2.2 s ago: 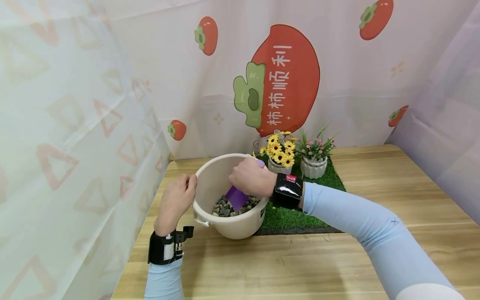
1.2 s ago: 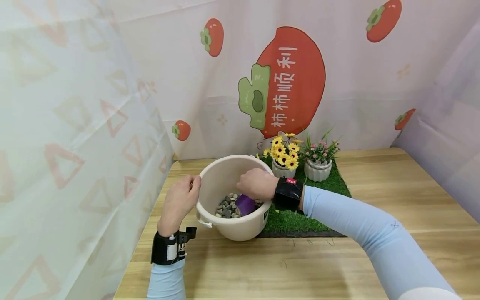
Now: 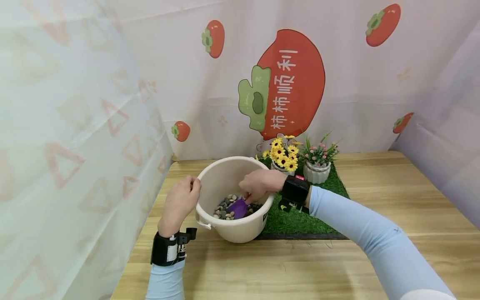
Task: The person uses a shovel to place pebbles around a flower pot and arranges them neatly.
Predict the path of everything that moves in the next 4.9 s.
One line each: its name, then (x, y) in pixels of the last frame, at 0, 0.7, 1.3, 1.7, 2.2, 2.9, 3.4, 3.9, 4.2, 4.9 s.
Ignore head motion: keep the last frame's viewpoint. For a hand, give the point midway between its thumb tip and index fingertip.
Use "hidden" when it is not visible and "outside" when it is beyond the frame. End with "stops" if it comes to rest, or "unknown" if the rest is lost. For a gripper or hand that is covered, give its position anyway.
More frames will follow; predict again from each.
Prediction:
purple plastic shovel: (241, 206) (239, 205) (238, 206) (237, 206) (236, 211) (231, 202) (229, 195) (230, 191) (230, 188) (230, 186)
scoopful of pebbles: hidden hidden hidden hidden hidden (217, 208) (214, 202) (213, 196) (212, 191) (212, 186)
right hand: (246, 201) (242, 204) (241, 204) (242, 200) (243, 206) (236, 200) (235, 194) (235, 191) stops

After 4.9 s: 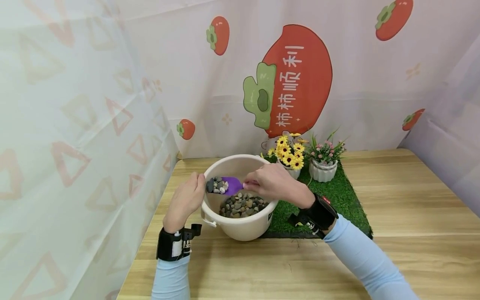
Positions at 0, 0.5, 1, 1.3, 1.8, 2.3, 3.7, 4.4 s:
purple plastic shovel: (235, 185) (237, 183) (241, 178) (245, 176) (253, 170) (261, 163) (286, 156) (290, 161)
scoopful of pebbles: (217, 185) (218, 182) (223, 177) (228, 175) (236, 170) (245, 163) (270, 155) (275, 158)
right hand: (241, 187) (243, 185) (247, 182) (251, 179) (260, 172) (271, 167) (294, 159) (298, 164)

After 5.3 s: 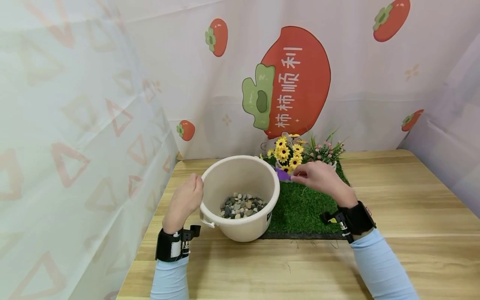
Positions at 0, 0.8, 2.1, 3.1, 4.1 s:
right hand: (289, 180) (291, 184) (290, 185) (291, 187) (300, 185)

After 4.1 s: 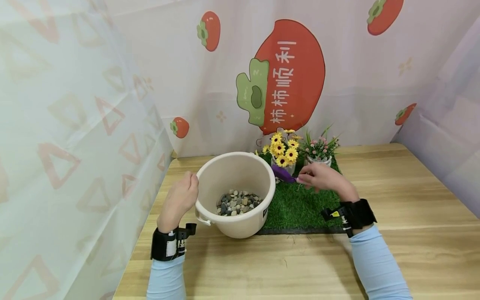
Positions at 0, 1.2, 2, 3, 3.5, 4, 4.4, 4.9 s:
purple plastic shovel: (287, 176) (296, 179) (304, 173) (285, 159) (281, 159) (274, 163) (267, 167) (262, 171)
right hand: (296, 181) (306, 180) (314, 176) (300, 162) (298, 163) (291, 162) (283, 163) (274, 165)

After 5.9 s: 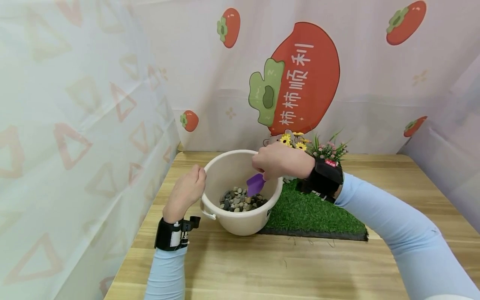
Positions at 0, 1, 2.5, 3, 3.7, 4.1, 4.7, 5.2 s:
purple plastic shovel: (257, 182) (256, 187) (242, 191) (240, 193) (237, 195) (237, 195) (236, 195) (236, 187)
scoopful of pebbles: hidden hidden hidden hidden hidden (222, 200) (221, 198) (218, 191)
right hand: (262, 176) (252, 179) (249, 185) (248, 186) (246, 187) (243, 190) (242, 190) (245, 185)

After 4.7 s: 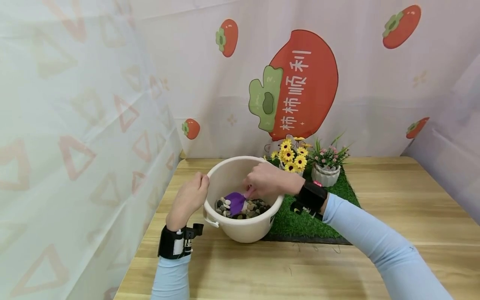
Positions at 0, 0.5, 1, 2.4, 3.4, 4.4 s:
purple plastic shovel: (238, 201) (238, 193) (237, 190) (246, 175) (261, 165) (282, 163)
scoopful of pebbles: (223, 205) (220, 197) (219, 192) (229, 173) (244, 162) (265, 158)
right hand: (244, 196) (247, 191) (246, 188) (257, 180) (275, 170) (295, 169)

